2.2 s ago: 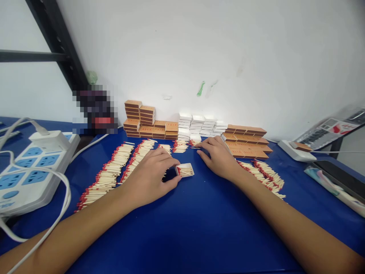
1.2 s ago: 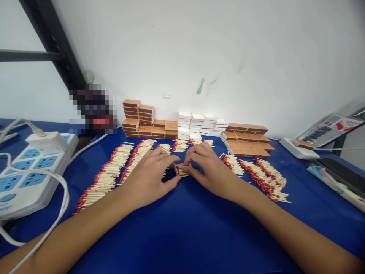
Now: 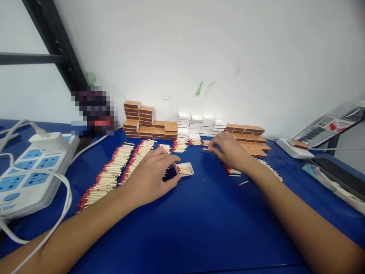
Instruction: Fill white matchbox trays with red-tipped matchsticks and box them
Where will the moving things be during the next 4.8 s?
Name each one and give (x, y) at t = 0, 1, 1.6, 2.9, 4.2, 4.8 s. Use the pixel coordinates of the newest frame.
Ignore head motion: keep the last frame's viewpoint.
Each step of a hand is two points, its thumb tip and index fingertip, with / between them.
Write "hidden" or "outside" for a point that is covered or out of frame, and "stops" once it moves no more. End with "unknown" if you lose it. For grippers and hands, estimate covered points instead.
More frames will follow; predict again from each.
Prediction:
right hand: (209, 147)/(210, 151) (208, 146)/(205, 146) (210, 147)/(210, 149) (200, 150)/(195, 147) (201, 150)/(199, 151) (201, 152)/(203, 155)

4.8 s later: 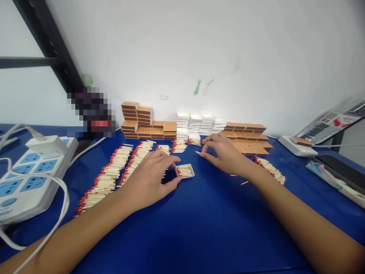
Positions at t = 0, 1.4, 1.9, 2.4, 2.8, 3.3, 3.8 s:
red-tipped matchstick: (198, 153) (186, 163) (183, 168) hidden hidden hidden hidden
red-tipped matchstick: hidden hidden hidden hidden (198, 152) (208, 148) (186, 163)
right hand: (201, 152)/(203, 155) (190, 162)/(191, 165) (185, 167)/(186, 172) (193, 155)/(192, 158) (202, 153)/(204, 154) (210, 147)/(210, 148) (191, 160)/(191, 164)

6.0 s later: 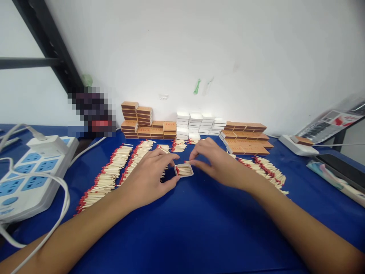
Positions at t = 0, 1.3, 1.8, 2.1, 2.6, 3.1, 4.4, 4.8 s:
red-tipped matchstick: hidden (209, 146) (210, 147) (187, 160) (184, 166) (184, 167) hidden hidden
right hand: (191, 160)/(193, 162) (209, 144)/(208, 145) (210, 145)/(213, 148) (192, 157)/(195, 159) (187, 164)/(187, 167) (187, 164)/(187, 167) (187, 172)/(186, 175) (185, 171)/(184, 173)

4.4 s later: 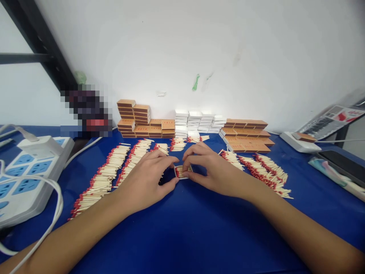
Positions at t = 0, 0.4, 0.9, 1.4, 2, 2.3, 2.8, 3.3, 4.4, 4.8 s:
left hand: (177, 178)/(180, 163) (177, 177)/(180, 163) (177, 178)/(180, 164) (177, 178)/(181, 164) (177, 177)/(180, 163) (177, 177)/(181, 163) (177, 177)/(180, 165) (177, 177)/(180, 164) (177, 177)/(180, 166) (178, 177)/(180, 173)

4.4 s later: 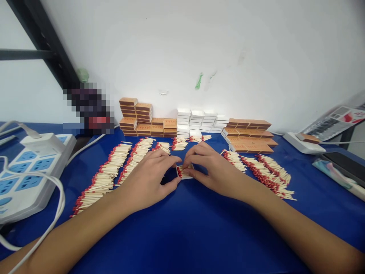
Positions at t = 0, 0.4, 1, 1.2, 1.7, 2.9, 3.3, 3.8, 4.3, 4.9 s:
white matchbox tray: (185, 173) (186, 173) (187, 172) (187, 173) (189, 177) (185, 174) (185, 169) (184, 166) (183, 164) (178, 159)
brown matchbox sleeve: (170, 123) (170, 123) (170, 123) (170, 123) (170, 123) (209, 167) (203, 166) (201, 162) (200, 160) (191, 154)
left hand: (179, 176)/(182, 165) (180, 177)/(182, 172) (179, 176)/(182, 171) (179, 178)/(183, 169) (181, 182)/(186, 173) (182, 180)/(178, 171) (182, 176)/(179, 166) (179, 174)/(179, 164) (178, 173)/(179, 162) (180, 168)/(178, 153)
right hand: (186, 169)/(184, 172) (188, 168)/(186, 172) (207, 144)/(206, 146) (219, 132)/(219, 137) (178, 134)/(176, 127) (216, 175)/(213, 166) (207, 176)/(205, 164) (204, 172)/(200, 160) (203, 170)/(196, 157) (196, 151)/(183, 145)

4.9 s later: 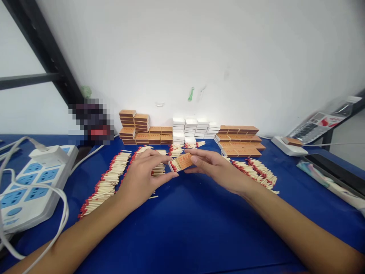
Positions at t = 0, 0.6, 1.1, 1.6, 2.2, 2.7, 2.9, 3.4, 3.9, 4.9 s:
brown matchbox sleeve: (185, 161) (180, 181) (205, 154) (272, 151) (270, 150) (268, 150) (268, 151) hidden hidden (263, 151)
left hand: (176, 174)/(173, 161) (184, 197)/(181, 161) (178, 174)/(177, 157) (176, 175)/(181, 164) (176, 177)/(182, 164) (176, 178)/(183, 165) (176, 178)/(182, 166) (176, 178)/(183, 166) (176, 179)/(182, 166) (224, 149)/(218, 148)
right hand: (189, 159)/(179, 153) (184, 181)/(176, 188) (202, 145)/(197, 141) (272, 149)/(273, 150) (263, 149)/(264, 153) (263, 150)/(262, 152) (265, 155)/(262, 152) unknown

